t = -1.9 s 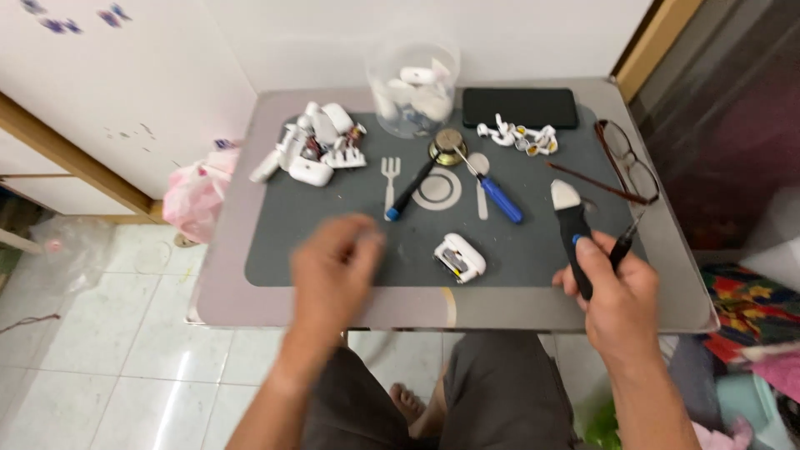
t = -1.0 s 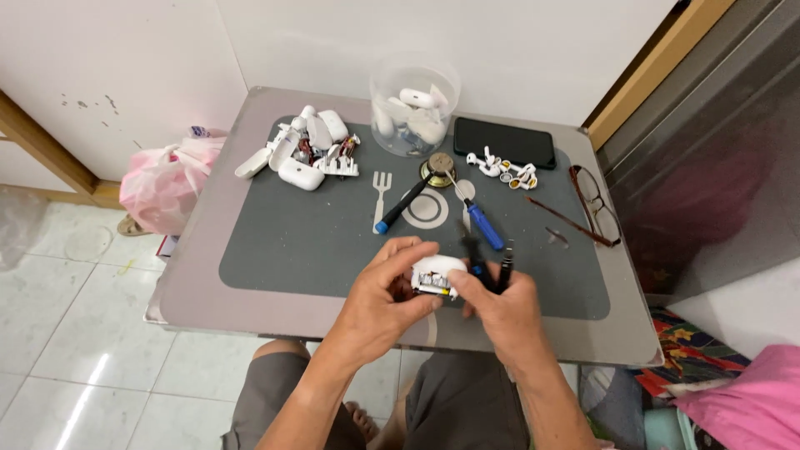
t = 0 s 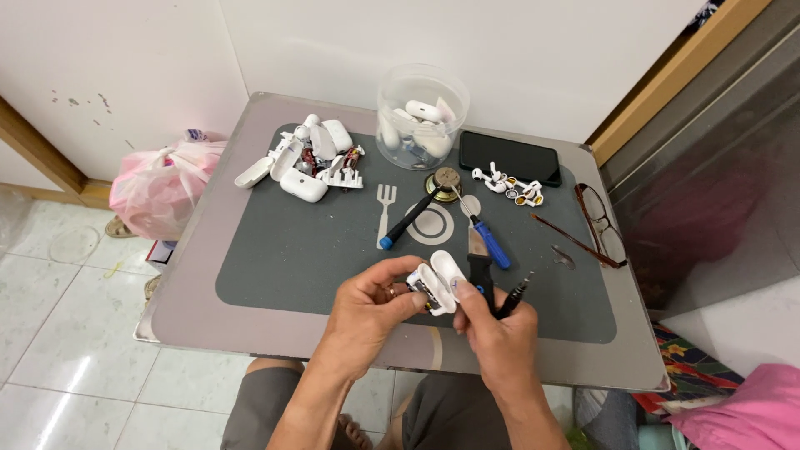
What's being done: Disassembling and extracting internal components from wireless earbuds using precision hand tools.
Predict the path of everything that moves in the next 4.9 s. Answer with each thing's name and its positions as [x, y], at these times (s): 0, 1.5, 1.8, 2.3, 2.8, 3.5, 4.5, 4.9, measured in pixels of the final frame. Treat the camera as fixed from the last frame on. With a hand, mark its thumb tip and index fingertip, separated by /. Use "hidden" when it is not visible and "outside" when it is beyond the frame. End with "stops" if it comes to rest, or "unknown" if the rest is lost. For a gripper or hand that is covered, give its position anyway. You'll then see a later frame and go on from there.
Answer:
black-handled pry knife: [480, 266] [496, 278] [495, 287] [488, 303] [493, 292] [450, 310] [382, 322] [372, 317]
black precision screwdriver: [514, 297] [530, 297] [529, 308] [530, 328] [537, 306] [494, 336] [418, 344] [394, 341]
white earbud case lid shell: [449, 270] [463, 287] [468, 279] [348, 264] [318, 295] [341, 294] [336, 291] [343, 284]
left hand: [424, 298]/[425, 265] [456, 277]/[452, 231] [474, 271]/[473, 255] [335, 231]/[358, 223] [275, 249]/[340, 261] [333, 251]/[359, 262] [322, 254]/[353, 261] [342, 259]/[362, 279]
right hand: [461, 285]/[460, 322] [471, 293]/[477, 320] [471, 293]/[481, 331] [488, 313]/[464, 313] [494, 289]/[471, 286] [453, 323]/[432, 321] [382, 337]/[382, 375] [374, 336]/[404, 367]

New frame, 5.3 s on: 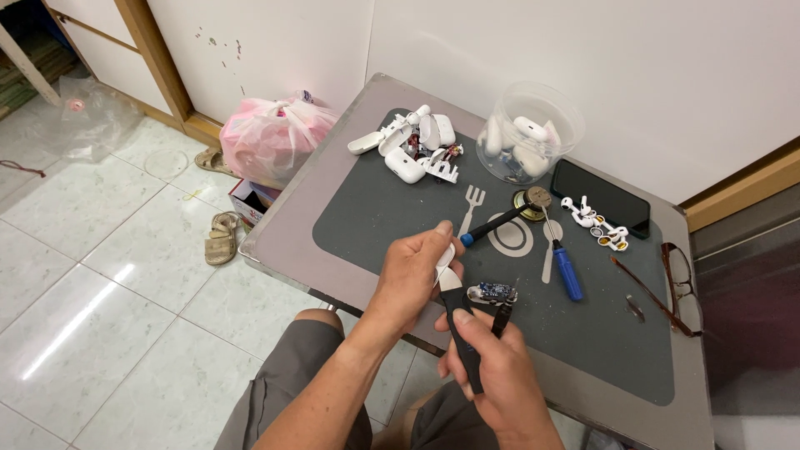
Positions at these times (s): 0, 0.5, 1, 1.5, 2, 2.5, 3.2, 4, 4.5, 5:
black-handled pry knife: [459, 319] [465, 304] [575, 291] [642, 313] [640, 312] [637, 309] [642, 305] [654, 309] stops
black precision screwdriver: [502, 318] [500, 293] [599, 326] [650, 349] [652, 353] [653, 357] [656, 354] [660, 356] stops
white earbud case lid shell: [445, 257] [452, 246] [410, 220] [396, 215] [388, 218] [392, 228] [419, 188] [474, 156] stops
white earbud case lid liner: hidden hidden [428, 265] [428, 265] [428, 265] [428, 265] [428, 265] [430, 262] [435, 253] [403, 214]
left hand: [448, 222]/[461, 259] [449, 213]/[460, 230] [400, 229]/[426, 198] [394, 208]/[400, 212] [384, 229]/[388, 191] [383, 229]/[404, 207] [412, 198]/[426, 183] [426, 250]/[437, 246] [435, 256]/[453, 253] [412, 197]/[426, 187]
right hand: [461, 310]/[436, 330] [465, 289]/[440, 299] [558, 307]/[536, 302] [618, 320]/[595, 309] [617, 321]/[597, 310] [617, 323]/[597, 310] [619, 321]/[598, 311] stops

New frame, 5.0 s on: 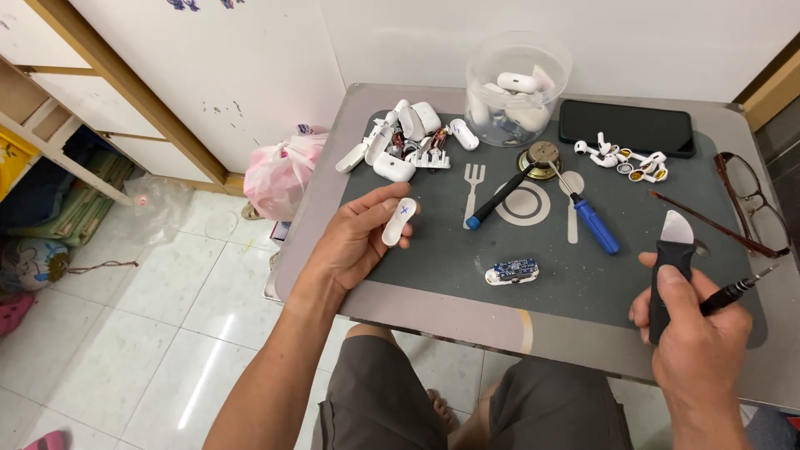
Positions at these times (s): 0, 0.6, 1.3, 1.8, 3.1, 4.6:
black-handled pry knife: [671, 260] [715, 262] [740, 255] [651, 296] stops
black precision screwdriver: [729, 294] [736, 297] [714, 280] [664, 264] [538, 270] [569, 263]
white earbud case inner frame with battery: [511, 275] [511, 275] [516, 276] [493, 263] [503, 262] [511, 271]
blue circuit board: [515, 269] [515, 269] [505, 273] hidden [494, 256] [495, 272]
white earbud case lid liner: [399, 221] [399, 118] hidden hidden hidden hidden
left hand: [397, 204]/[411, 189] [415, 106]/[417, 102] [508, 286]/[516, 267] [477, 256]/[488, 240] [488, 279]/[487, 240] [492, 289]/[502, 256]
right hand: [670, 267]/[642, 260] [679, 270]/[650, 261] [704, 273]/[705, 274] [692, 265]/[710, 254] [507, 275]/[517, 270] [529, 270]/[526, 267]

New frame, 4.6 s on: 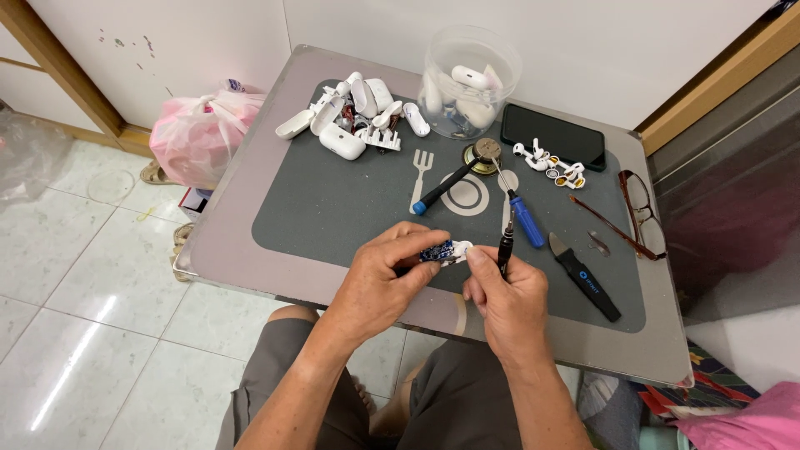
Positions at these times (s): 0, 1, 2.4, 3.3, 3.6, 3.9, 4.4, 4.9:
black precision screwdriver: [505, 247] [487, 258] [506, 251] [545, 309] [546, 310] [546, 307] [548, 301] [523, 299]
blue circuit board: [438, 252] [430, 257] [452, 265] [449, 268] [448, 267] [449, 266] [450, 268] [454, 271]
left hand: [436, 268]/[450, 235] [431, 268]/[449, 240] [444, 273]/[453, 253] [445, 278]/[451, 255] [443, 276]/[451, 255] [444, 277]/[451, 254] [447, 278]/[450, 256] [449, 279]/[452, 260]
right hand: [469, 252]/[465, 249] [456, 268]/[466, 241] [516, 271]/[513, 247] [537, 288]/[543, 308] [537, 291]/[541, 316] [536, 290]/[541, 310] [534, 291]/[551, 285] [519, 290]/[550, 255]

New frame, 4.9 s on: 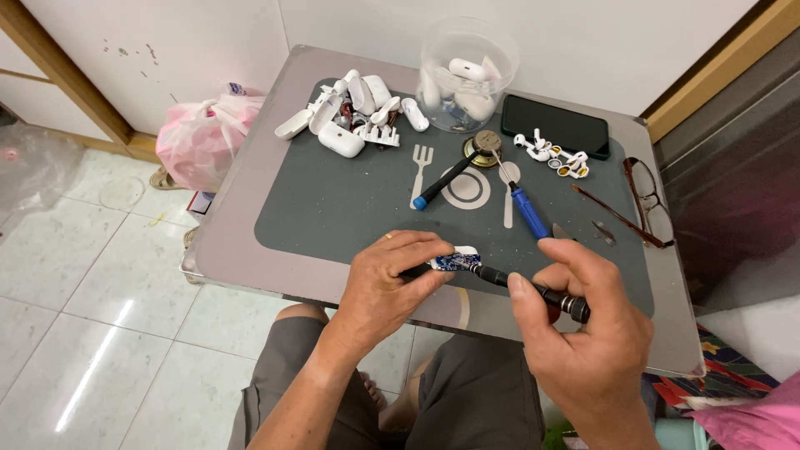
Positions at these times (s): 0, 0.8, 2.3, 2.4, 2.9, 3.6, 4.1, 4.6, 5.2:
black precision screwdriver: [525, 288] [508, 283] hidden hidden hidden hidden hidden hidden hidden
left hand: [451, 270]/[454, 251] [451, 272]/[452, 252] [437, 274]/[425, 291] [433, 269]/[402, 285] [415, 279]/[401, 286] [422, 278]/[403, 292] [427, 279]/[396, 289] [428, 274]/[398, 287] [461, 274]/[458, 258]
right hand: [521, 279]/[551, 243] [504, 274]/[528, 238] [450, 243]/[409, 184] [432, 224]/[449, 222] [457, 229]/[447, 215] [463, 248]/[420, 185] [471, 256]/[438, 198] [446, 221]/[464, 231] [459, 221]/[445, 176]

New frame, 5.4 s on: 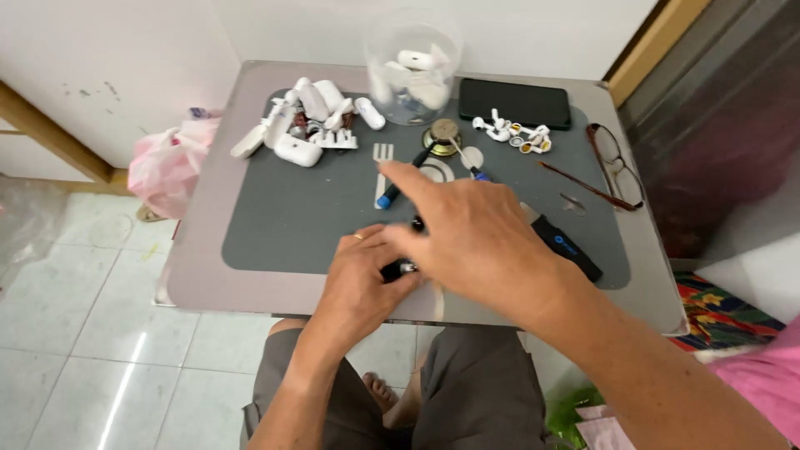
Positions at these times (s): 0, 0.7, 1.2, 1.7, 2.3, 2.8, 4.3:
black precision screwdriver: [419, 226] [416, 220] [424, 221] [480, 231] [524, 260] [544, 248] [518, 251]
white earbud case inner frame with battery: [408, 267] [414, 266] [417, 269] [434, 264] [434, 264] [434, 264] [461, 248]
blue circuit board: hidden [413, 262] [417, 265] [434, 259] [434, 259] [434, 259] [387, 221]
left hand: [424, 274]/[426, 252] [410, 275]/[417, 254] [400, 260]/[410, 267] [410, 253]/[413, 263] [431, 128]/[427, 141] [410, 218]/[415, 216] [366, 237]/[389, 239]
right hand: [387, 230]/[386, 165] [399, 236]/[376, 166] [403, 236]/[386, 169] [479, 226]/[472, 174] [533, 252]/[538, 227] [545, 255]/[552, 231] [475, 257]/[473, 241]

